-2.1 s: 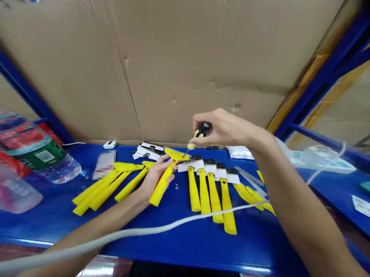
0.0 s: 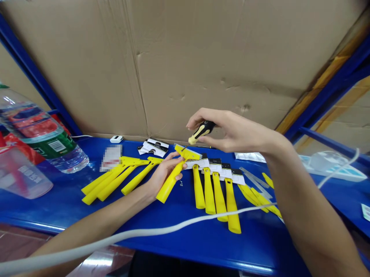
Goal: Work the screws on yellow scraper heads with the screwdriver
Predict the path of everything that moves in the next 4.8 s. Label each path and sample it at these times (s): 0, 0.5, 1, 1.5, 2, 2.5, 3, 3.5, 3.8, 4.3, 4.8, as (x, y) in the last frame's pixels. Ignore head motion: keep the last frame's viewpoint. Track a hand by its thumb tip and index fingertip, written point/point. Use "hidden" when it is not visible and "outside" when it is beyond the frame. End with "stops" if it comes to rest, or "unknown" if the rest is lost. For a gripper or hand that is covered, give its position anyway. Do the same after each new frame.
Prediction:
right hand: (199, 141)/(190, 132) (198, 138)/(193, 127) (197, 140)/(191, 132) (196, 138)/(190, 129) (197, 141)/(193, 131) (196, 141)/(191, 129) (198, 141)/(192, 130) (198, 142)/(192, 129) (198, 141)/(194, 128) stops

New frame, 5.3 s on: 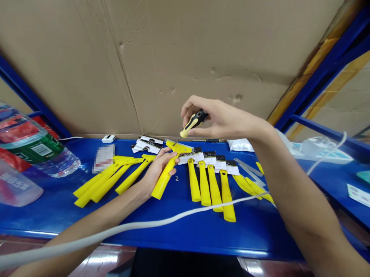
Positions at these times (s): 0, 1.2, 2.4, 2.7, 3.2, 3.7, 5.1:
yellow and black screwdriver: (187, 129) (187, 130) (188, 130) (190, 129) (187, 130) (188, 129) (204, 96)
right hand: (189, 135)/(185, 121) (190, 133)/(180, 120) (187, 134)/(187, 125) (186, 130)/(194, 129) (190, 132)/(191, 128) (183, 132)/(196, 130) (206, 100)/(216, 123)

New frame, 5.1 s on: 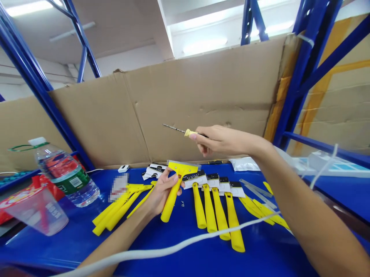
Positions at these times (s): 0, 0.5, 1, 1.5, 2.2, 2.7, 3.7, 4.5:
yellow and black screwdriver: (190, 134) (183, 146) (204, 119) (211, 116) (237, 94) (213, 111) (189, 135) (185, 144)
yellow scraper: (175, 189) (179, 187) (198, 157) (204, 154) (197, 136) (191, 150) (187, 181) (180, 186)
black and white packaging card: (157, 170) (157, 170) (157, 170) (159, 169) (177, 161) (186, 171) (190, 168) (184, 165)
left hand: (180, 177)/(175, 172) (186, 179)/(183, 173) (173, 159)/(166, 155) (156, 168)/(155, 160) (171, 170)/(180, 169) (185, 183)/(188, 177) (189, 176)/(194, 174) (182, 168)/(186, 172)
right hand: (190, 137)/(204, 151) (191, 166)/(193, 157) (208, 137)/(213, 133) (212, 132)/(217, 128) (215, 107)/(219, 107) (198, 124)/(205, 122) (193, 147)/(196, 146) (188, 157)/(195, 153)

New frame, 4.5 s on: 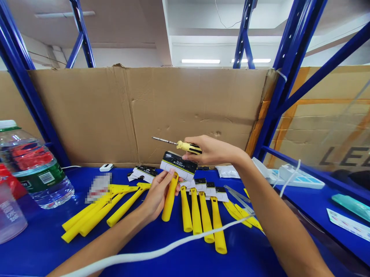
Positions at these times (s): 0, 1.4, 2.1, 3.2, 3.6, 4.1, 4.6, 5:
yellow and black screwdriver: (182, 145) (189, 141) (188, 146) (188, 146) (233, 149) (242, 154) (273, 157) (252, 159)
yellow scraper: (173, 186) (181, 180) (184, 184) (177, 195) (179, 200) (189, 200) stops
yellow scraper: (131, 201) (131, 201) (131, 201) (131, 201) (131, 201) (131, 201) (133, 200) (141, 170)
black and white packaging card: (179, 165) (187, 157) (192, 161) (181, 172) (183, 180) (192, 180) stops
left hand: (176, 169)/(178, 174) (184, 183)/(188, 177) (184, 182)/(194, 183) (182, 180)/(179, 183) (183, 190)/(178, 187) (192, 187)/(185, 189) (142, 196)/(137, 189) (144, 173)/(144, 167)
right hand: (183, 158)/(190, 155) (189, 151)/(195, 153) (192, 157)/(201, 158) (191, 155)/(197, 153) (229, 157)/(242, 161) (238, 158)/(243, 161) (258, 159)/(262, 160) (239, 159)/(252, 169)

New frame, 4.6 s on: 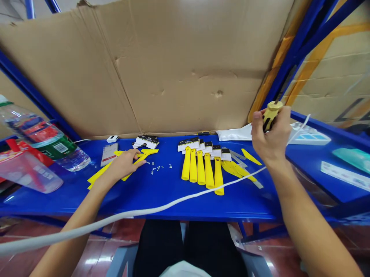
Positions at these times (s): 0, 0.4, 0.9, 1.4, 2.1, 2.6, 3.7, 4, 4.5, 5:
yellow and black screwdriver: (273, 110) (251, 117) (241, 139) (232, 122) (165, 125) (181, 124) (230, 112) (176, 112) (167, 135) (167, 135)
yellow scraper: (138, 162) (138, 136) (160, 140) (162, 153) (158, 157) (154, 158) (157, 160) (156, 162) stops
yellow clamp plate: (251, 157) (251, 157) (249, 155) (237, 137) (175, 140) (169, 147) (173, 154) (174, 156) (174, 161) (168, 153)
metal scraper blade: hidden hidden hidden hidden hidden hidden (223, 121) (173, 129) (169, 144) (162, 141)
left hand: (145, 159)/(141, 154) (141, 139)/(141, 134) (164, 136)/(164, 134) (168, 144)/(169, 140) (169, 144)/(172, 146) (171, 148)/(170, 146) (174, 152)/(173, 154) (175, 153)/(174, 154) (177, 158)/(173, 160) (172, 150)/(170, 154)
right hand: (256, 115)/(261, 116) (237, 119)/(250, 127) (245, 157)/(247, 152) (231, 133)/(234, 133) (168, 136)/(171, 134) (175, 133)/(183, 132) (224, 125)/(226, 123) (169, 130)/(171, 122) (167, 146)/(173, 140) (163, 145)/(172, 140)

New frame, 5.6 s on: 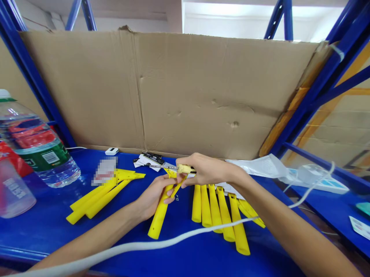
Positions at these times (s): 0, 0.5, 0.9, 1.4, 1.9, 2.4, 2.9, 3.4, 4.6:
yellow and black screwdriver: (182, 169) (197, 139) (191, 144) (184, 152) (185, 151) (189, 147) (193, 142) (176, 181) (167, 182)
yellow scraper: (165, 199) (167, 198) (168, 198) (168, 197) (168, 197) (168, 193) (167, 187) (145, 168) (139, 165)
yellow clamp plate: (176, 189) (184, 157) (182, 163) (179, 172) (180, 172) (177, 170) (171, 162) (140, 150) (136, 148)
metal scraper blade: (177, 169) (178, 170) (180, 171) (178, 167) (175, 163) (173, 161) (172, 157) (140, 145) (135, 144)
left hand: (183, 181)/(182, 181) (182, 174)/(183, 181) (185, 179)/(185, 185) (184, 175)/(185, 184) (183, 174)/(185, 184) (180, 171)/(184, 181) (176, 167)/(180, 175) (148, 149)/(148, 152) (142, 149)/(143, 149)
right hand: (182, 188)/(184, 180) (184, 155)/(194, 151) (182, 161)/(189, 156) (180, 169)/(183, 164) (178, 171)/(185, 162) (177, 164)/(186, 161) (177, 152)/(193, 155) (173, 200)/(174, 192) (163, 193)/(164, 192)

